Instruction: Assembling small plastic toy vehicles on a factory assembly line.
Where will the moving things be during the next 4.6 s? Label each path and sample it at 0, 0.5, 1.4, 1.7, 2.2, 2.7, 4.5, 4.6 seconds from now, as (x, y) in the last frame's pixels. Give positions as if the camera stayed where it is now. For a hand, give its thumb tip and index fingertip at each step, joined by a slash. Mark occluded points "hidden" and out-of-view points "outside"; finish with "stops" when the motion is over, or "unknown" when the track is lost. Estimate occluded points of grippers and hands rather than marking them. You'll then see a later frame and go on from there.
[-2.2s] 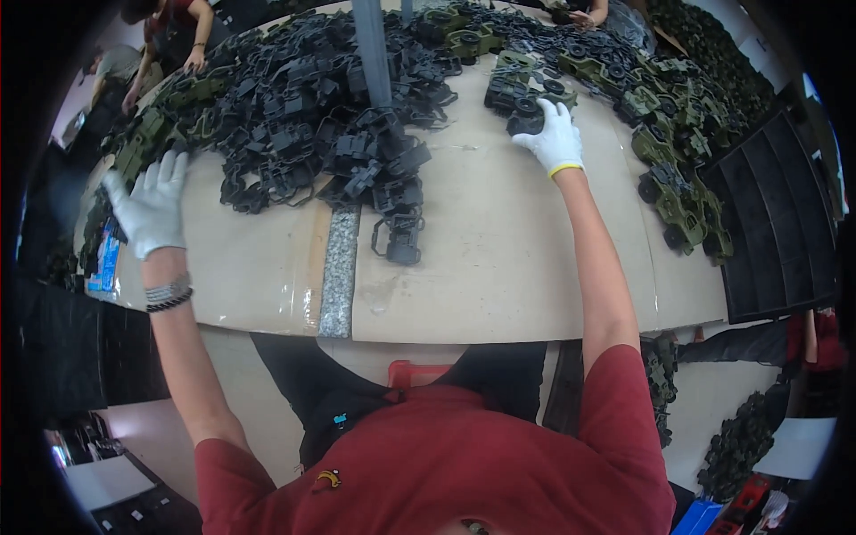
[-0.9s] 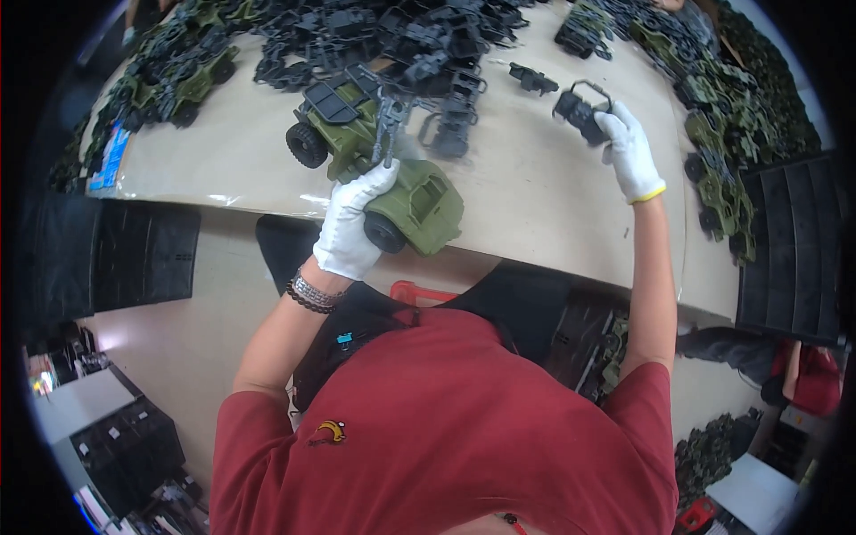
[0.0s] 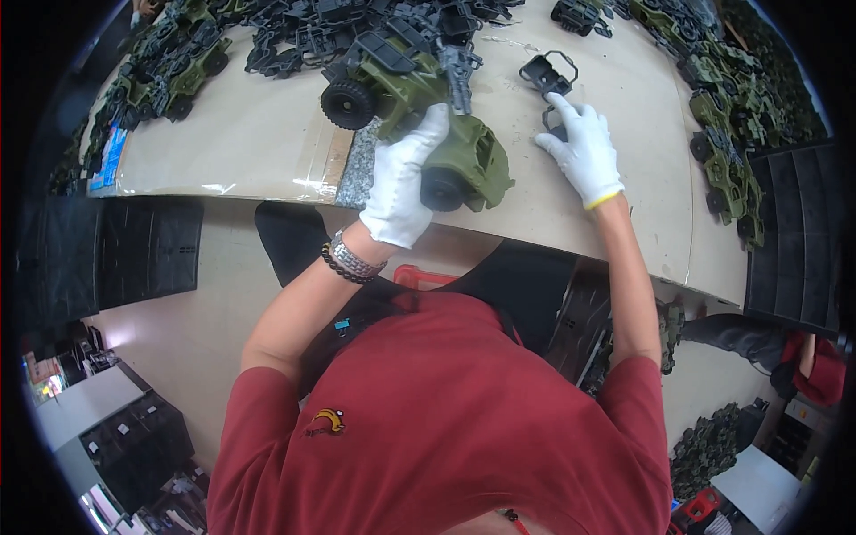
green toy jeep: (421, 118) (424, 114) (427, 119) (327, 73) hidden hidden hidden hidden
green toy jeep: (582, 15) (582, 15) (582, 15) (582, 15) (589, 20) (437, 73) (458, 133) (453, 134)
black toy seat with roll bar: (558, 126) (518, 162) (507, 108) (393, 47) hidden hidden hidden hidden
black toy seat with roll bar: (547, 74) (547, 74) (547, 74) (547, 74) (547, 74) (547, 74) (614, 170) (604, 173)
left hand: (436, 109)/(446, 102) (466, 121)/(461, 99) (404, 94)/(476, 97) (295, 35)/(338, 47) (333, 36)/(311, 8) (487, 103)/(477, 68) (468, 115)/(488, 105) (474, 116)/(490, 108)
right hand: (543, 138)/(555, 95) (501, 196)/(509, 120) (456, 162)/(503, 78) (531, 21)/outside (602, 4)/(611, 10) (595, 15)/(561, 30) (581, 178)/(594, 118) (575, 190)/(587, 123)

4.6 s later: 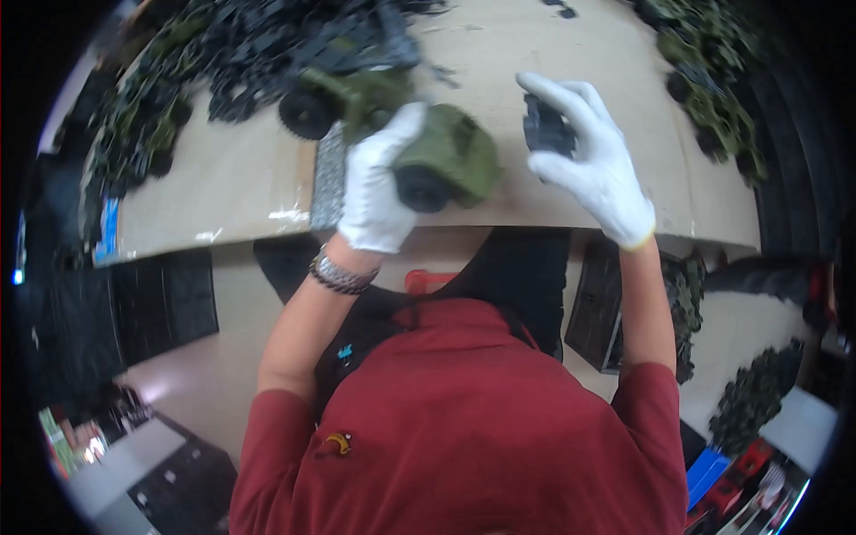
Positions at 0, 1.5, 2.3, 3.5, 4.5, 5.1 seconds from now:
green toy jeep: (395, 134) (321, 120) (137, 79) hidden hidden hidden
green toy jeep: hidden hidden hidden outside (440, 286) (285, 214)
black toy seat with roll bar: (548, 127) (445, 121) hidden hidden hidden hidden
left hand: (404, 111)/(423, 98) (345, 103)/(409, 91) (114, 127)/(123, 120) (289, 152)/(264, 126) (398, 205)/(465, 212) (250, 235)/(344, 194)
right hand: (532, 155)/(524, 83) (385, 216)/(407, 84) outside outside (560, 225)/(405, 234) (623, 20)/(608, 10)

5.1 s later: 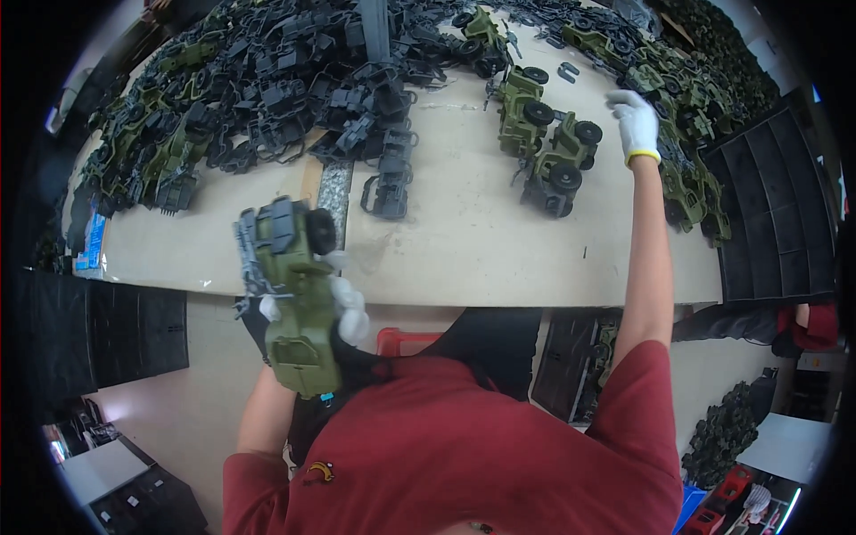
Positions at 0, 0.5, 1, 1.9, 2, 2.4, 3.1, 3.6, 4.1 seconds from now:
green toy jeep: (292, 294) (299, 288) (296, 266) (311, 255) (312, 253) (337, 240) (340, 231) (328, 259) (351, 282)
black toy seat with roll bar: (387, 197) (387, 197) (387, 197) (408, 214) (436, 221) (462, 230) (423, 277) (412, 295) (386, 277)
left hand: (256, 308)/(348, 283) (277, 281)/(338, 260) (271, 272)/(338, 233) (281, 243)/(331, 216) (288, 244)/(332, 220) (339, 232)/(362, 217) (374, 239)/(369, 216) (321, 233)/(352, 209) (349, 253)/(380, 236)
right hand: (612, 108)/(599, 96) (572, 71)/(554, 49) (559, 51)/(542, 36) (413, 218)/(422, 199) (450, 199)/(456, 205) (460, 231)/(482, 187) (426, 292)/(414, 233) (403, 343)/(391, 244) (386, 333)/(397, 231)

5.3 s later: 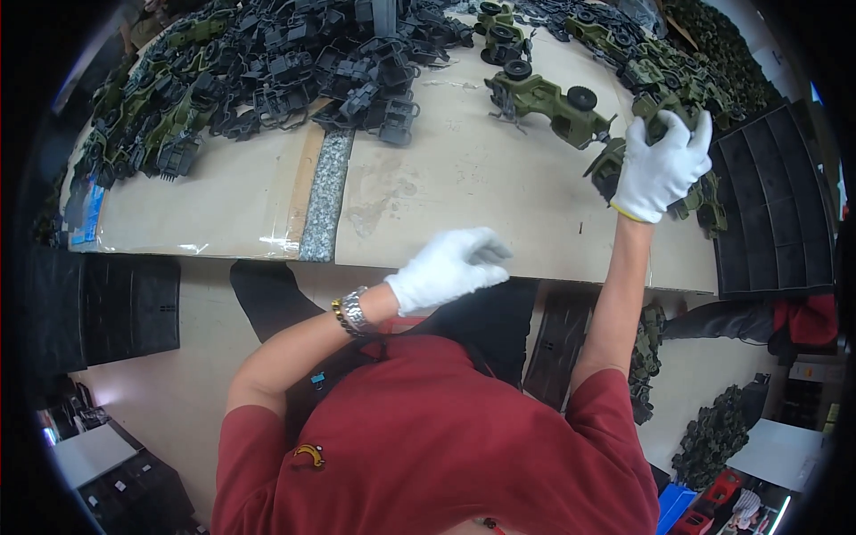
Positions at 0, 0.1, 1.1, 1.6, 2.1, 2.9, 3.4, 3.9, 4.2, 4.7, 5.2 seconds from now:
green toy jeep: (635, 150) (639, 143) (272, 182) (325, 191) (328, 170) (326, 180) (365, 229) hidden hidden hidden hidden
green toy jeep: (548, 106) (548, 106) (548, 106) (548, 106) (548, 106) (548, 106) (548, 106) (531, 110) (551, 115) (356, 197) (313, 229)
black toy seat with roll bar: (396, 120) (396, 120) (399, 123) (479, 168) (443, 182) (413, 200) (415, 202) hidden hidden hidden hidden
left hand: (501, 275)/(504, 255) (509, 281)/(512, 257) (278, 188)/(297, 164) (317, 185)/(346, 169) (345, 176)/(361, 163) (337, 179)/(364, 162) (356, 197)/(413, 190) unknown
right hand: (640, 121)/(663, 115) (649, 112)/(675, 109) (395, 137)/(399, 105) (482, 142)/(495, 141) (419, 214)/(423, 150) (395, 264)/(404, 167) (392, 234)/(411, 171) (551, 124)/(558, 90) (573, 127)/(587, 108) (405, 177)/(398, 169) (435, 111)/(446, 94)

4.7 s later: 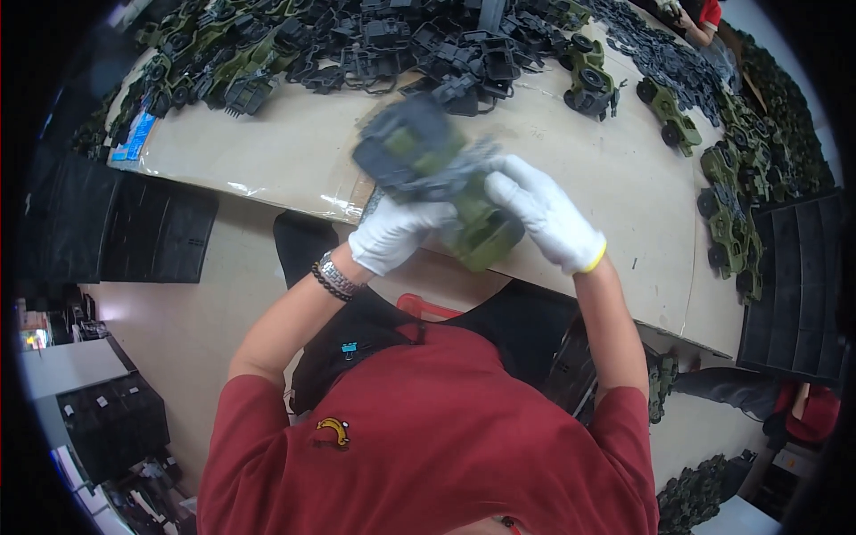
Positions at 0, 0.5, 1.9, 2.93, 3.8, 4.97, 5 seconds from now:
green toy jeep: (439, 181) (386, 201) (436, 165) (445, 197) hidden hidden hidden
green toy jeep: (587, 76) (587, 76) (587, 76) (587, 76) (580, 67) (430, 254) (417, 263)
black toy seat with roll bar: hidden (515, 116) (508, 223) (517, 197) hidden hidden hidden
left hand: (447, 210)/(454, 160) (387, 206)/(403, 179) (473, 191)/(469, 171) (429, 149)/(486, 159) unknown
right hand: (494, 175)/(486, 165) (530, 118)/(545, 103) (478, 254)/(499, 177) (442, 275)/(497, 169) (571, 88)/(600, 67) (559, 236)/(504, 184) (554, 242)/(504, 203)

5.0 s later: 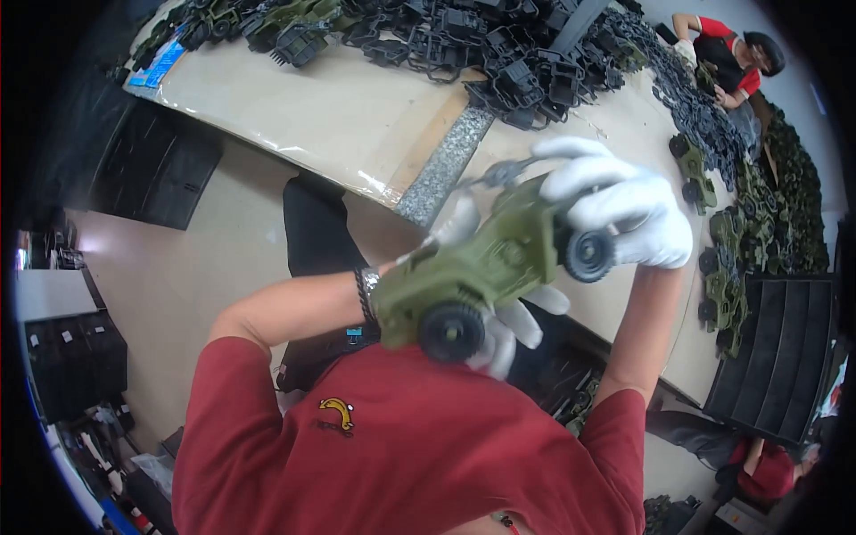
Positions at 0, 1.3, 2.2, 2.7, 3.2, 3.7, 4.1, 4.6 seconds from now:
green toy jeep: (484, 267) (471, 172) (486, 177) (517, 199) (352, 5) hidden hidden hidden
green toy jeep: hidden hidden (694, 134) (694, 134) (694, 134) (627, 118) (706, 136) (510, 182)
black toy seat with roll bar: hidden (587, 220) (535, 258) (571, 204) hidden hidden hidden hidden
left hand: (468, 192)/(559, 246) (484, 160)/(501, 162) (513, 218)/(514, 190) (497, 161)/(540, 185) outside (480, 108)/(473, 94) (567, 191)/(555, 135) (470, 159)/(489, 165)
right hand: (605, 273)/(570, 228) (575, 234)/(596, 194) (506, 292)/(540, 212) (506, 266)/(577, 209) (630, 159)/(663, 132) (638, 143)/(626, 94) (621, 167)/(650, 138) (608, 193)/(624, 167)

